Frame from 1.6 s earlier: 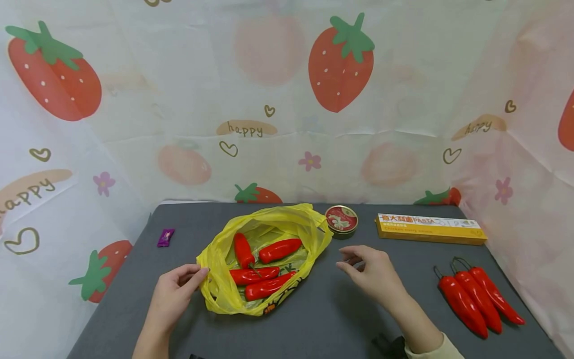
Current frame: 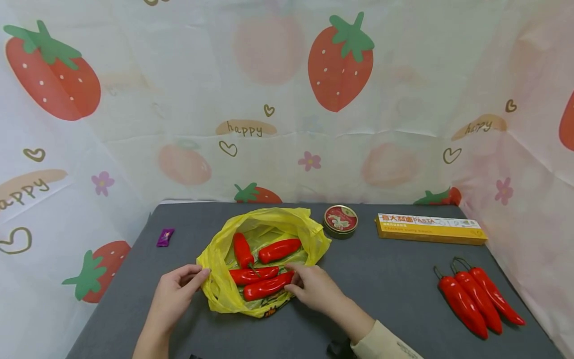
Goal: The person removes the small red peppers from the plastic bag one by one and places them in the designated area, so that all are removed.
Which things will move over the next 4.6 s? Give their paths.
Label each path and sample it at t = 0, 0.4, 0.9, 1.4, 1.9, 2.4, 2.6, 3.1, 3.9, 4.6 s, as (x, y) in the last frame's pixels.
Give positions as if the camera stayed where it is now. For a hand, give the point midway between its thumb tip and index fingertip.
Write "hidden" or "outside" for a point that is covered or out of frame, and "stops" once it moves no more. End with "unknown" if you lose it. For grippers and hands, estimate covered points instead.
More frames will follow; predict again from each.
red chili pepper: (267, 287) (267, 287) (269, 289) (273, 287) (300, 270) (327, 274) (340, 276) (379, 277) (414, 285) (443, 295)
right hand: (280, 273) (279, 275) (280, 279) (283, 278) (306, 270) (332, 273) (342, 274) (370, 270) (406, 282) (432, 290)

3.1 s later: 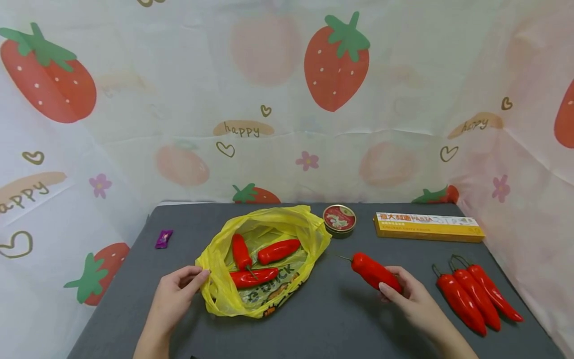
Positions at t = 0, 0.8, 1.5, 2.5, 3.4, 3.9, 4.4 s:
red chili pepper: (377, 275) (412, 283) (441, 292) (444, 301) stops
right hand: (368, 269) (404, 280) (430, 288) (434, 301) (430, 284) (394, 262) (356, 247)

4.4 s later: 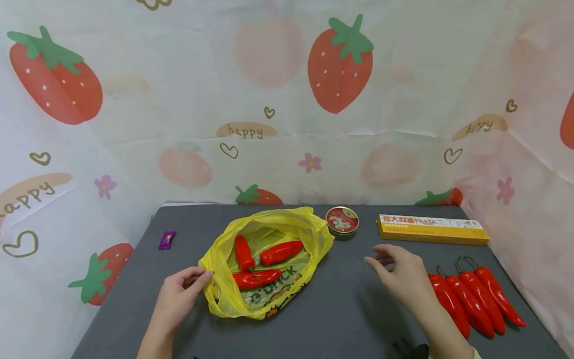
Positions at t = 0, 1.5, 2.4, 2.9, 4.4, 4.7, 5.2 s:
red chili pepper: (282, 252) (282, 252) (281, 252) (281, 246) (305, 261) (313, 265) (335, 270)
right hand: (359, 249) (269, 236) (273, 247) (271, 243) (297, 246) (305, 248) (326, 251)

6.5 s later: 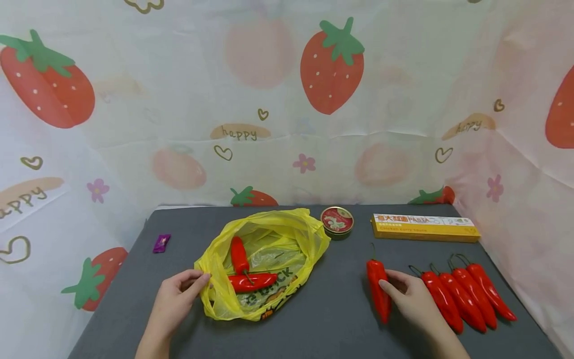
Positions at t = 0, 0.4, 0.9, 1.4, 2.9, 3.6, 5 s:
red chili pepper: (379, 290) (398, 294) (414, 299) (417, 303) (425, 306) stops
right hand: (370, 268) (386, 272) (402, 280) (404, 284) (396, 273) (357, 253) (300, 252)

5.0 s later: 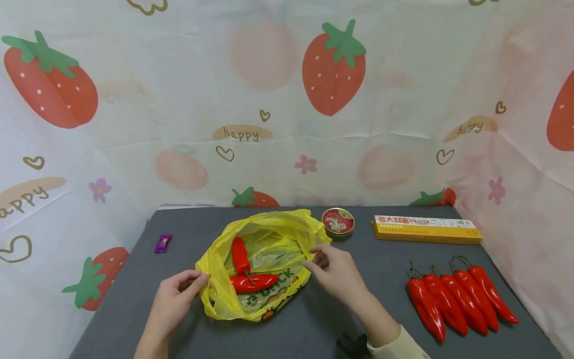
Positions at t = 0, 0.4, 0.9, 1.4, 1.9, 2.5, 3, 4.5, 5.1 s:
red chili pepper: (239, 255) (239, 255) (239, 255) (239, 255) (239, 255) (240, 257) (243, 257) (256, 258) (283, 267)
right hand: (301, 253) (286, 254) (268, 256) (252, 252) (248, 244) (246, 256) (245, 254) (250, 250) (275, 254)

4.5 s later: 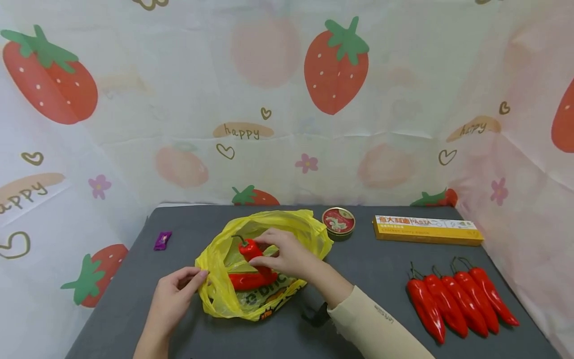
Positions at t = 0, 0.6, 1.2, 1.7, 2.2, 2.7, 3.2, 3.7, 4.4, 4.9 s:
red chili pepper: (256, 257) (283, 266) (304, 273) (328, 280) (354, 286) (379, 292) (399, 305) (407, 311) stops
right hand: (250, 249) (274, 253) (294, 256) (317, 262) (342, 265) (368, 269) (385, 277) (393, 282) (392, 286) (388, 278)

